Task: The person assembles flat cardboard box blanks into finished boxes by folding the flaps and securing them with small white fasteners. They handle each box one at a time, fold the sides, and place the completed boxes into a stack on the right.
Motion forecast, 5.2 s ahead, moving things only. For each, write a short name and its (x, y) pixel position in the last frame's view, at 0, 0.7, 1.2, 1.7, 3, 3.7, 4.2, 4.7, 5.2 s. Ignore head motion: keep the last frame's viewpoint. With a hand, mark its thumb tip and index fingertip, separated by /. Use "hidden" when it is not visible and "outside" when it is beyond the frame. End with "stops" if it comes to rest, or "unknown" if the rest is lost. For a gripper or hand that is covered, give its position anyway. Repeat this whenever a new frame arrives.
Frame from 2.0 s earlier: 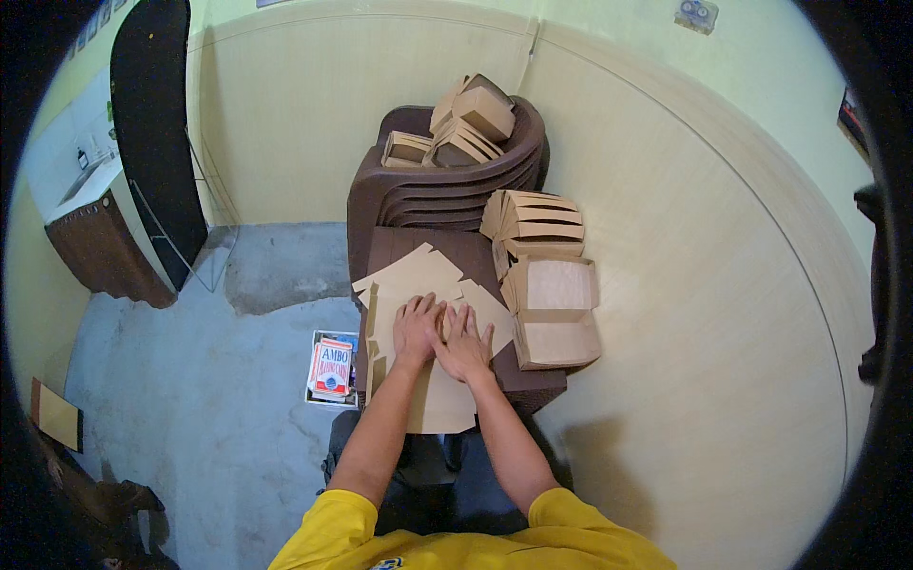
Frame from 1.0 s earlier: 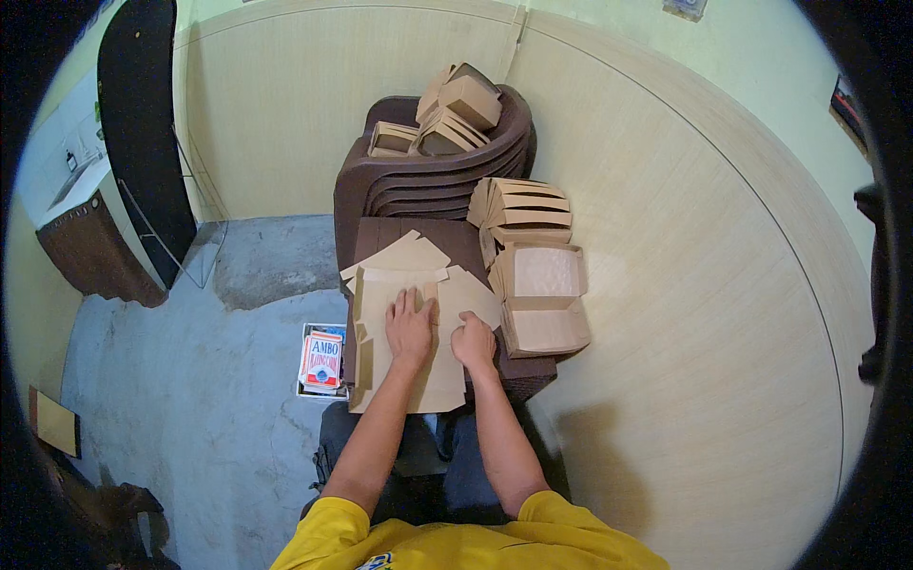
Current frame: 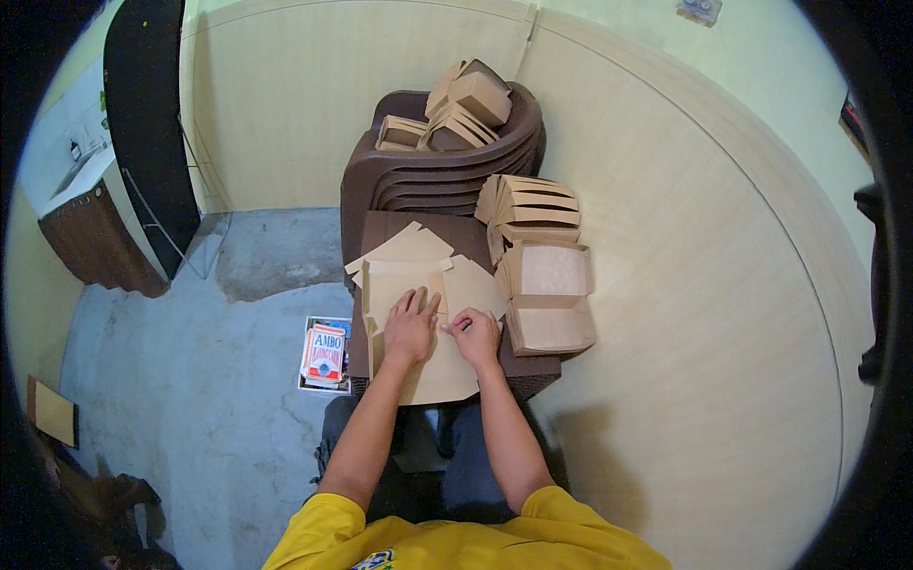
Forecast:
brown cardboard box blank: (405, 331) (402, 324) (405, 298) (406, 298) (406, 296) (407, 297) (407, 295) (410, 295) (399, 307)
left hand: (434, 317)/(436, 294) (436, 309)/(426, 292) (434, 316)/(435, 300) (433, 314)/(437, 301) (434, 317)/(435, 301) (443, 342)/(434, 300) (449, 339)/(447, 309) (447, 342)/(447, 310) (441, 347)/(434, 331)
right hand: (443, 325)/(457, 323) (455, 349)/(475, 337) (451, 324)/(463, 301) (454, 331)/(460, 308) (437, 321)/(446, 300) (465, 347)/(471, 332) (452, 368)/(453, 346) (459, 366)/(464, 349) (448, 334)/(466, 322)

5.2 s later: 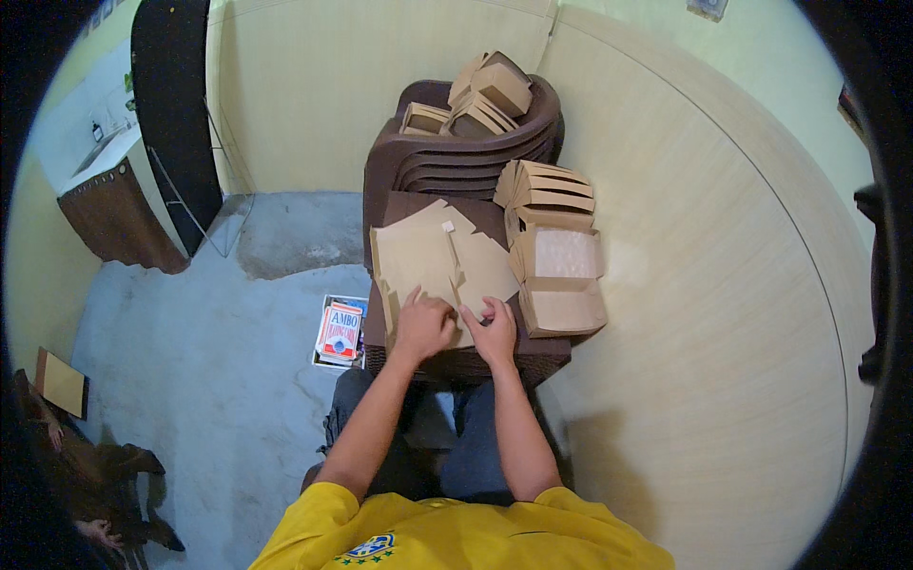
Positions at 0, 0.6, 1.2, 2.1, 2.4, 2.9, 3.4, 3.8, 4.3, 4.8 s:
brown cardboard box blank: (417, 282) (414, 288) (409, 283) (398, 297) (398, 296) (406, 301) (407, 296) (409, 299) (384, 335) (424, 381)
left hand: (455, 323)/(449, 308) (457, 328)/(446, 319) (453, 327)/(452, 320) (455, 332)/(452, 328) (451, 329)/(449, 326) (450, 330)/(450, 321) (427, 347)/(428, 318) (414, 353)/(423, 337) (454, 335)/(451, 334) (458, 333)/(457, 332)
right hand: (462, 310)/(480, 301) (466, 305)/(464, 304) (459, 316)/(463, 303) (458, 328)/(459, 323) (463, 328)/(463, 320) (456, 337)/(455, 325) (490, 303)/(501, 294) (460, 341)/(478, 331) (467, 327)/(469, 330) (466, 331)/(466, 322)

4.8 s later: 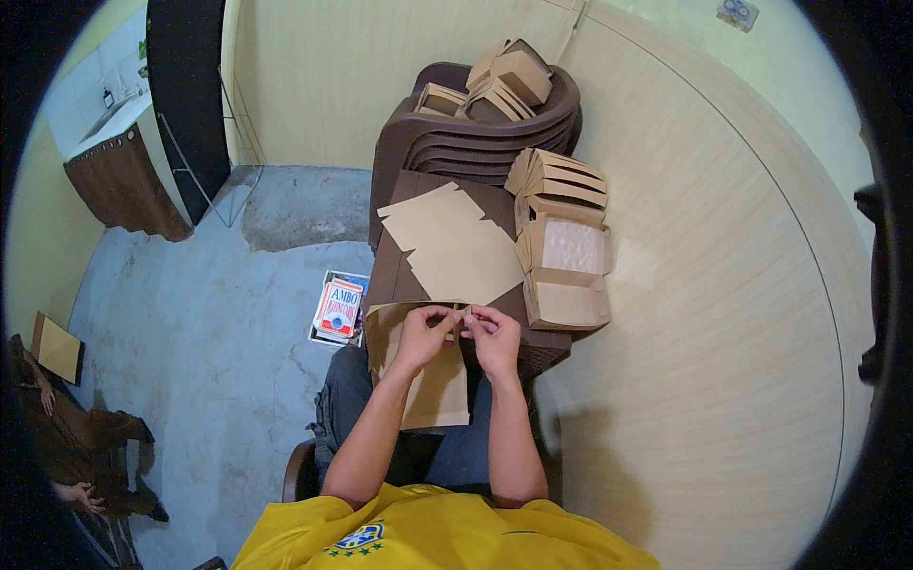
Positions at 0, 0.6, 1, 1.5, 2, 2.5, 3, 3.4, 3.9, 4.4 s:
brown cardboard box blank: (421, 365) (419, 356) (427, 362) (429, 359) (429, 363) (437, 362) (437, 360) (440, 356) (440, 362) (431, 345)
left hand: (459, 318)/(458, 317) (460, 323)/(457, 317) (455, 319)/(458, 324) (458, 293)/(459, 298) (458, 298)/(459, 294) (463, 300)/(461, 295) (467, 304)/(464, 299) (465, 305)/(464, 299) (466, 309)/(468, 300) (467, 312)/(467, 278)
right hand: (467, 317)/(467, 307) (473, 308)/(475, 298) (467, 315)/(474, 301) (474, 322)/(481, 307) (474, 306)/(480, 292) (476, 306)/(482, 293) (473, 310)/(479, 298) (475, 310)/(477, 302) (468, 310)/(474, 298) (466, 322)/(472, 306)

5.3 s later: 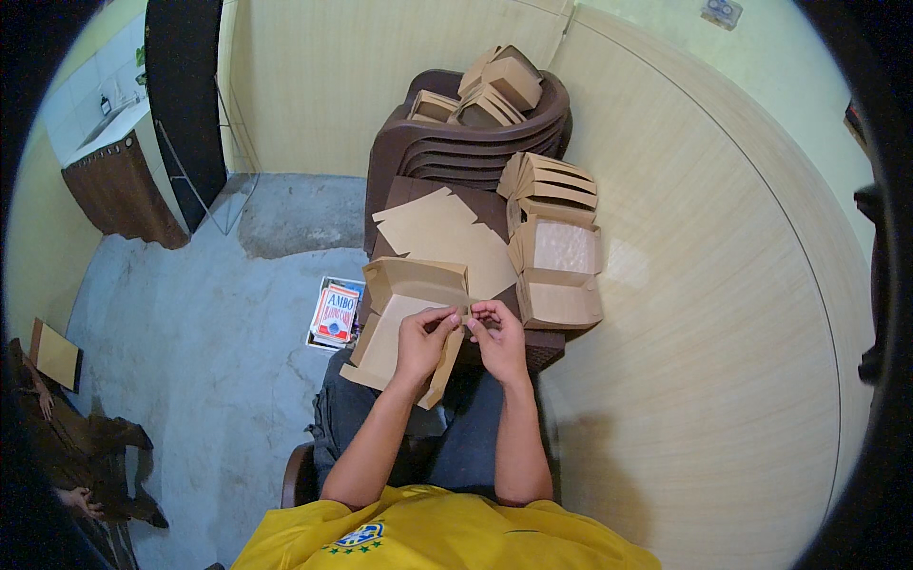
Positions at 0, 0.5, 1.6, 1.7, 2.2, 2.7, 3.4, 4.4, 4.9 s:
brown cardboard box blank: (407, 325) (406, 323) (409, 311) (402, 314) (443, 287) (403, 280) (424, 279) (418, 293) (413, 304)
left hand: (457, 318)/(456, 310) (455, 318)/(461, 308) (462, 325)/(462, 309) (461, 332)/(458, 316) (438, 343)/(445, 337) (465, 296)/(461, 276) (480, 334)/(477, 312) (460, 300)/(459, 304) (459, 309)/(460, 312)
right hand: (469, 320)/(472, 308) (470, 317)/(473, 303) (467, 315)/(472, 310) (479, 304)/(473, 305) (510, 292)/(532, 264) (470, 314)/(472, 300) (493, 288)/(492, 288) (475, 318)/(480, 308) (474, 314)/(481, 299)

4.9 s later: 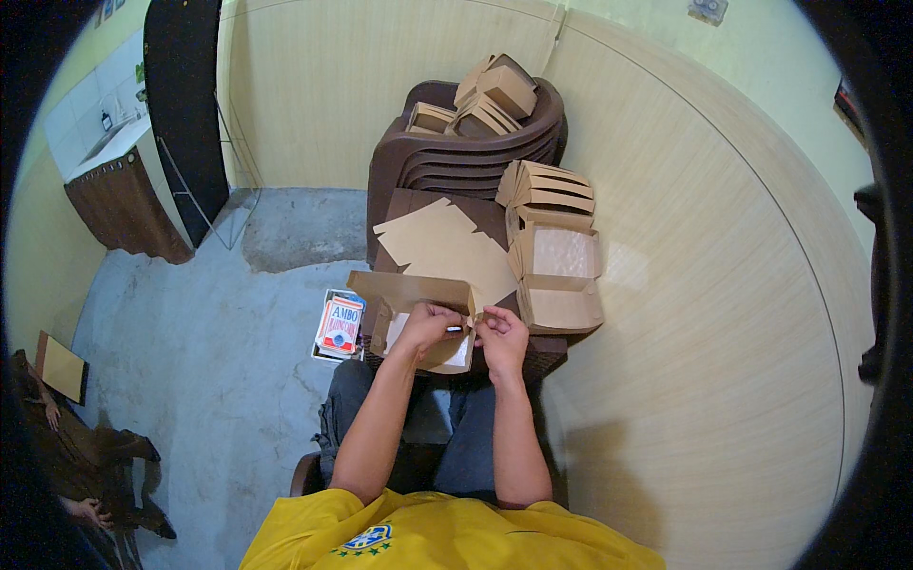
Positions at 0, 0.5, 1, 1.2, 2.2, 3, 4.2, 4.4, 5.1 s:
brown cardboard box blank: (415, 313) (414, 314) (411, 305) (416, 292) (424, 303) (417, 307) (415, 316) stops
left hand: (461, 317)/(462, 320) (461, 314)/(462, 316) (463, 312)/(466, 309) (468, 314)/(470, 310) (482, 272)/(479, 280) (470, 297)/(471, 299) (465, 305)/(467, 304) stops
right hand: (475, 321)/(483, 307) (475, 319)/(483, 305) (469, 318)/(477, 308) (466, 312)/(475, 300) (490, 299)/(497, 292) (487, 303)/(490, 302) (480, 310)/(483, 305) stops

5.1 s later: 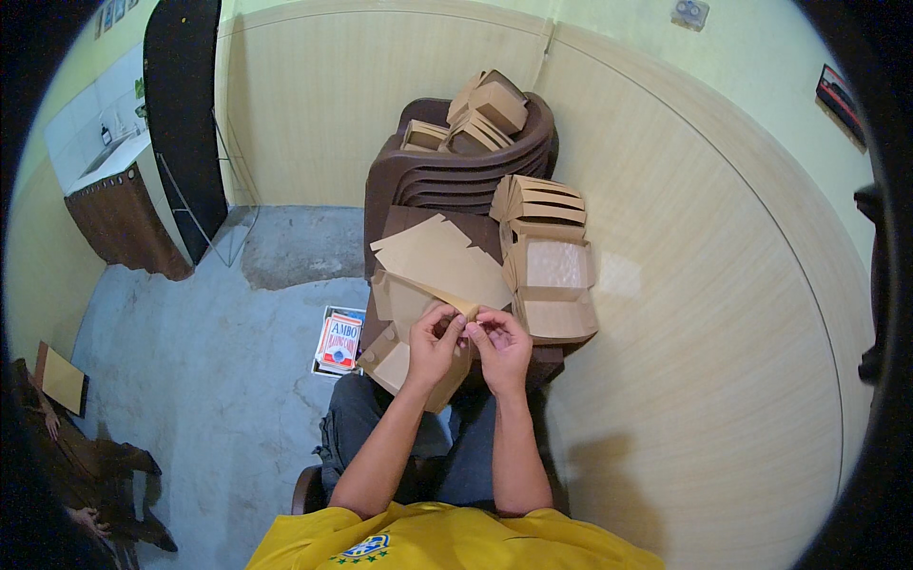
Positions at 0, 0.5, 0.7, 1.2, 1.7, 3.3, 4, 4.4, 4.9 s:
brown cardboard box blank: (417, 331) (425, 292) (459, 290) (430, 288) (420, 289) (432, 286) (410, 295) (403, 299) (403, 309)
left hand: (465, 319)/(464, 316) (470, 339)/(471, 333) (459, 363)/(466, 359) (475, 310)/(468, 296) (461, 302)/(458, 289) (451, 333)/(447, 319) (460, 324)/(453, 311) stops
right hand: (470, 327)/(475, 316) (489, 317)/(502, 297) (506, 302)/(530, 281) (475, 318)/(488, 304) (469, 325)/(475, 318) (469, 331)/(480, 320) (473, 324)/(477, 314) stops

